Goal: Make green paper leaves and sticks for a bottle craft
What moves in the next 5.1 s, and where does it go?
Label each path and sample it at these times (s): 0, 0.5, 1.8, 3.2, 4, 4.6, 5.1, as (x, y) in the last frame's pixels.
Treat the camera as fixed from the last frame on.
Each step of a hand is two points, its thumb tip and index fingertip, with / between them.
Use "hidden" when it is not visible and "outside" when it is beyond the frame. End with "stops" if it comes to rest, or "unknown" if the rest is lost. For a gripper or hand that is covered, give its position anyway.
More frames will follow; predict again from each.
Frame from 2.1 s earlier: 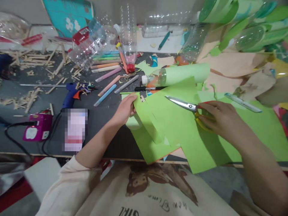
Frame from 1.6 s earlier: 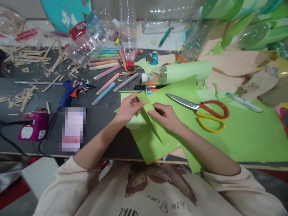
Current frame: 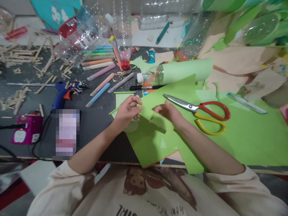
green paper strip: (152, 116) (160, 107) (159, 108) (160, 106) (161, 106) stops
left hand: (146, 108)/(140, 106) (147, 106)/(133, 105) (147, 106)/(141, 103) (146, 104)/(141, 102) (146, 104)/(140, 101) (145, 103)/(138, 103) (142, 103)/(135, 101)
right hand: (157, 103)/(157, 118) (147, 111)/(152, 112) (150, 104)/(152, 112) (151, 103)/(153, 111) (151, 102)/(152, 114) (153, 100)/(153, 112) (155, 100)/(156, 107)

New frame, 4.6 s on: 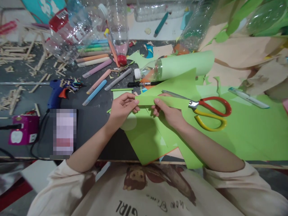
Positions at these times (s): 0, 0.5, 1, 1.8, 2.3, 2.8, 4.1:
green paper strip: (160, 101) (160, 101) (159, 101) (155, 105) (150, 106) (140, 111) (141, 106)
left hand: (143, 101)/(136, 101) (140, 100)/(132, 98) (138, 101)/(138, 100) (147, 105)/(143, 103) (144, 104)/(143, 100) (148, 106)/(146, 104) (133, 98)/(143, 100)
right hand: (151, 97)/(152, 109) (153, 97)/(154, 104) (152, 96)/(154, 104) (145, 107)/(148, 110) (149, 106)/(147, 108) (148, 107)/(149, 112) (150, 103)/(154, 112)

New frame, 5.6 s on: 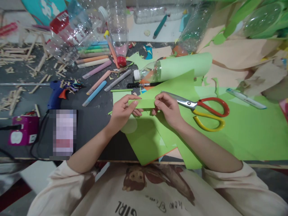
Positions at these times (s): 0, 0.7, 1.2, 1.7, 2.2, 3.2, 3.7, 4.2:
green paper strip: (143, 104) (142, 103) (141, 102) (146, 106) (147, 109) (144, 109) (145, 112) (145, 112)
left hand: (142, 100)/(140, 99) (141, 99)/(139, 98) (139, 98)/(137, 97) (141, 106)/(140, 107) (142, 108)/(144, 100) (149, 110)/(149, 114) (147, 109)/(144, 120) (148, 110)/(147, 118)
right hand: (153, 100)/(156, 104) (150, 102)/(155, 106) (151, 100)/(153, 106) (152, 103)/(150, 106) (143, 114)/(151, 112) (149, 107)/(152, 109) (144, 109)/(150, 112) (144, 107)/(150, 112)

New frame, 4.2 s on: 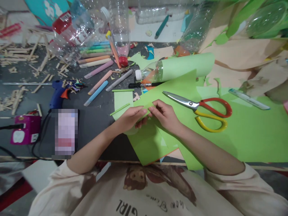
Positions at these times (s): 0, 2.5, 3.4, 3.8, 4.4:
scissors with red and yellow handles: (195, 106) hidden (177, 133) stops
green paper strip: (146, 112) (141, 103) (145, 108) stops
left hand: (149, 110)/(148, 118) (145, 102)/(144, 113) (150, 108)/(148, 118) stops

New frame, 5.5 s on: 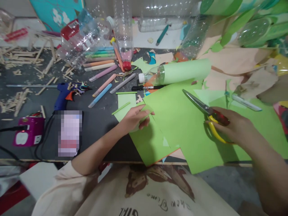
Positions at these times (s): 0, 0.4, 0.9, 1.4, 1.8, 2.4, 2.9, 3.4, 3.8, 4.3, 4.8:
green paper strip: (146, 111) (143, 109) (157, 107) (154, 101) (152, 101) (147, 99) (144, 98) (149, 100) (147, 98) (147, 102) (151, 115)
left hand: (153, 112)/(152, 115) (143, 102)/(146, 109) (151, 109)/(155, 105) (155, 108)/(153, 93) (148, 96)/(149, 93) (147, 96)/(144, 100) (147, 94)/(141, 98) (152, 99)/(145, 100) (150, 93)/(142, 95) (147, 91)/(139, 94) (154, 105)/(151, 106)
right hand: (207, 120)/(208, 111) (174, 123)/(167, 120) (161, 102)/(156, 103) (160, 100)/(162, 106) (156, 106)/(163, 110) (151, 111)/(164, 114) (152, 115)/(145, 100) (150, 112)/(152, 101) (164, 106)/(154, 112) (156, 109)/(150, 123) (152, 109)/(155, 104)

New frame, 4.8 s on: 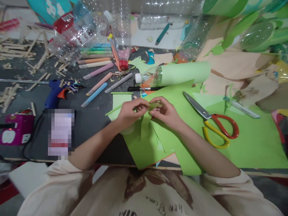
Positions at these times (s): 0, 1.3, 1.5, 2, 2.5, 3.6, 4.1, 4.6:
scissors with red and yellow handles: (207, 117) (207, 117) (207, 117) (207, 117) (207, 117) hidden (194, 124) (187, 122)
green paper strip: (146, 118) (146, 117) (147, 117) (149, 111) (145, 109) (146, 119) (150, 120) (152, 123)
left hand: (149, 107)/(147, 109) (144, 107)/(149, 107) (145, 106)/(147, 107) (148, 109)/(151, 104) (146, 103)/(151, 99) (151, 116)/(156, 101) (153, 118)/(157, 103) (152, 121)/(161, 103)
right hand: (147, 113)/(151, 106) (152, 110)/(155, 109) (151, 107)/(155, 106) (153, 104)/(154, 109) (186, 110)/(183, 119) unknown

